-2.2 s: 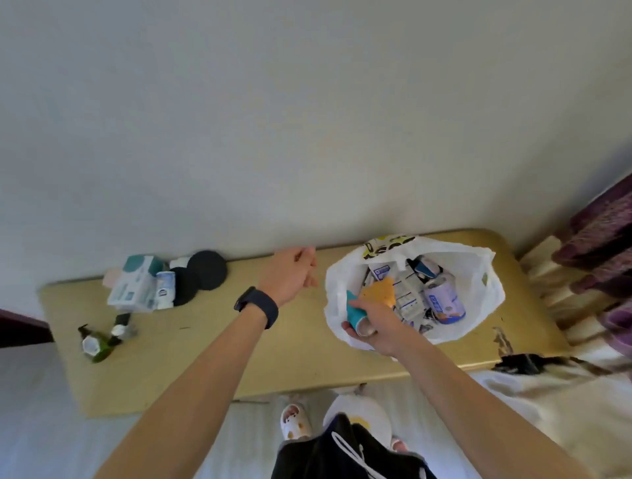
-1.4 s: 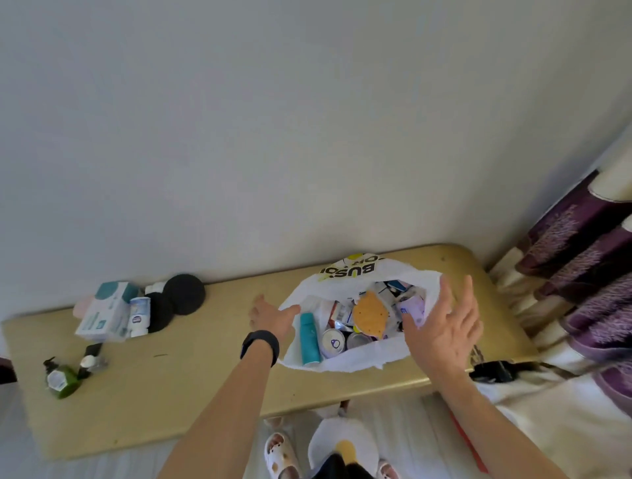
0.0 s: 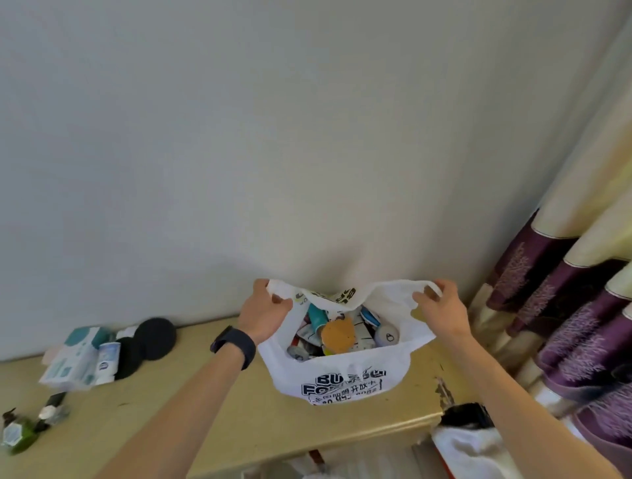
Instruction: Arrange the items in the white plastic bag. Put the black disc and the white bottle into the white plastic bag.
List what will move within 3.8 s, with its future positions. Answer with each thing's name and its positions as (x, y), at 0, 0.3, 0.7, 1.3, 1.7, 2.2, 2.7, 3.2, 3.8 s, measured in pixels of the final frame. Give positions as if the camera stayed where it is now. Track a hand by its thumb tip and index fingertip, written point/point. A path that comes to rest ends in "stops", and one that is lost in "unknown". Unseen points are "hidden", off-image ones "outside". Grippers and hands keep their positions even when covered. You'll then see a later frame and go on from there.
black disc: (155, 338) (155, 338) (155, 338) (155, 338) (145, 357) (141, 366) (150, 384) (166, 420) (127, 357)
white bottle with blue label: (107, 361) (107, 361) (107, 361) (107, 361) (107, 361) (107, 361) (107, 361) (107, 361) (60, 457)
left hand: (290, 301)/(275, 284) (290, 348)/(299, 312) (228, 454)/(222, 412) (94, 451)/(94, 424) (85, 462)/(90, 426) (84, 463)/(92, 425) (84, 452)/(91, 428) (108, 377)/(92, 384) (52, 476)/outside
right hand: (418, 294)/(434, 287) (384, 335)/(395, 299) (280, 461)/(271, 440) (137, 374)/(146, 349) (145, 344)/(160, 328) (128, 360)/(166, 346) (143, 378)/(166, 366) (168, 408)/(178, 404) (116, 352)/(133, 346)

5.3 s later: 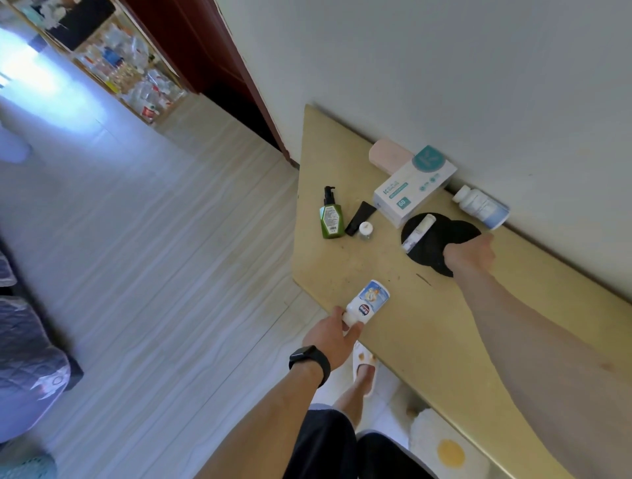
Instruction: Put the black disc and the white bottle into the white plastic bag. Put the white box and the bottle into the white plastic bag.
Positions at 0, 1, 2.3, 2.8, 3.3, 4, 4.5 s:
black disc: (454, 247) outside outside outside outside stops
black disc: (425, 240) outside outside outside outside stops
white bottle with blue label: (366, 303) (592, 407) hidden hidden outside stops
left hand: (360, 321)/(347, 316) (591, 441)/(568, 425) outside outside outside (374, 319)/(373, 284) (343, 294)/(351, 265)
right hand: (449, 253)/(485, 238) outside outside outside outside (476, 327)/(476, 299) (469, 227)/(481, 198)

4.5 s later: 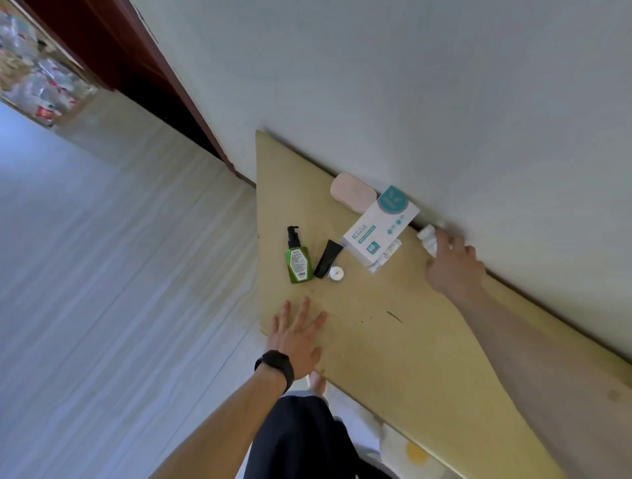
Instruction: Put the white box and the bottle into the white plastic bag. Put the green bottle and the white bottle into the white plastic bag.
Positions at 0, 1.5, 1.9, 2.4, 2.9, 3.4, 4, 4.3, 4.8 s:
white plastic bag: outside outside outside outside outside outside (620, 444) outside outside
white bottle with blue label: (433, 241) outside outside outside outside outside stops
white and teal box: (381, 225) (548, 447) outside outside outside outside outside stops
left hand: (319, 345)/(324, 311) outside outside outside outside outside outside outside outside/(382, 462)
right hand: (433, 265)/(441, 235) outside outside outside outside outside outside outside outside

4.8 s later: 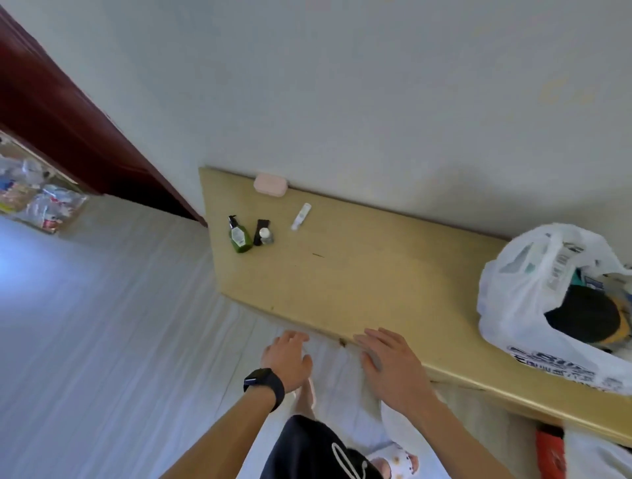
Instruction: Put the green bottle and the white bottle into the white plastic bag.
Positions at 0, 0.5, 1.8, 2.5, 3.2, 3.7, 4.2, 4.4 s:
green pump bottle: (239, 237) (239, 237) (277, 239) (554, 229) (586, 291) outside (600, 353) (593, 355)
small clear bottle with white cap: (266, 235) (266, 235) (331, 268) outside outside stops
left hand: (308, 351)/(309, 334) (237, 287)/(239, 266) (276, 239)/(274, 234) (555, 234)/(562, 233) (591, 303)/(605, 279) (594, 295)/(609, 296) (588, 287)/(621, 295) (590, 292)/(618, 301)
right hand: (363, 349)/(355, 335) (262, 235)/(264, 217) (312, 260)/(322, 260) outside outside/(607, 294) outside (583, 345)/(597, 362) (574, 353)/(579, 356)

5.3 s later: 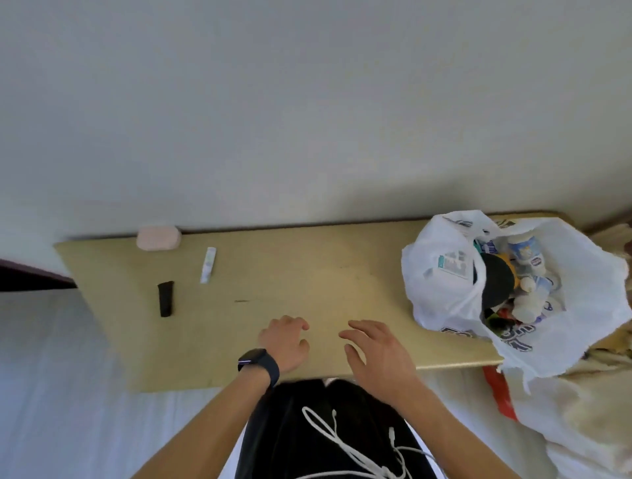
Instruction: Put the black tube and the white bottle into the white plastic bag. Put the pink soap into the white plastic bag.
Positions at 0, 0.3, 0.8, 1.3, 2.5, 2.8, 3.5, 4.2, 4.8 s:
white plastic bag: (513, 291) (513, 291) (513, 291) (513, 291) (513, 291) (461, 279) (461, 285) (493, 299) (493, 299)
black tube: (166, 298) (166, 298) (166, 298) (160, 302) (523, 342) (561, 335) hidden hidden hidden
slim white tube: (208, 265) (208, 265) (202, 266) (222, 337) (598, 389) (610, 351) (542, 313) (511, 261) hidden
left hand: (304, 339)/(308, 327) (211, 360)/(214, 339) (158, 382)/(156, 341) (160, 314)/(148, 317) (477, 303)/(464, 255) (497, 281)/(501, 247) (506, 276)/(504, 240) (341, 311)/(344, 302) (153, 297)/(147, 277)
right hand: (348, 347)/(341, 337) (254, 328)/(249, 318) (208, 278)/(191, 268) (218, 331)/(223, 325) (561, 364)/(543, 373) (598, 350)/(597, 364) (530, 309)/(525, 300) (401, 339)/(393, 329) (214, 280)/(212, 264)

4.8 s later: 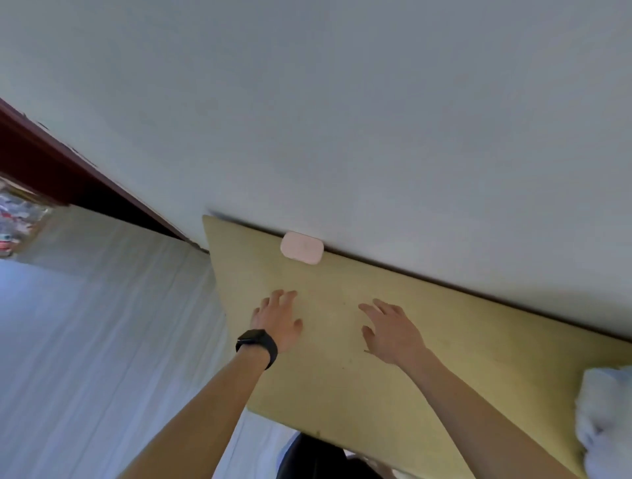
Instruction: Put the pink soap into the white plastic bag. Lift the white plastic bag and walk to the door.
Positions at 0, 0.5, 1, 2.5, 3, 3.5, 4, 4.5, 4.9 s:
white plastic bag: (605, 420) (605, 420) (605, 420) outside outside outside outside outside outside
pink soap: (301, 248) (306, 246) (344, 313) outside stops
left hand: (299, 318)/(294, 290) (318, 254)/(296, 236) (362, 327)/(333, 290) outside outside outside outside outside outside
right hand: (365, 325)/(361, 301) (355, 327)/(351, 292) (366, 307)/(356, 314) outside outside outside outside outside outside

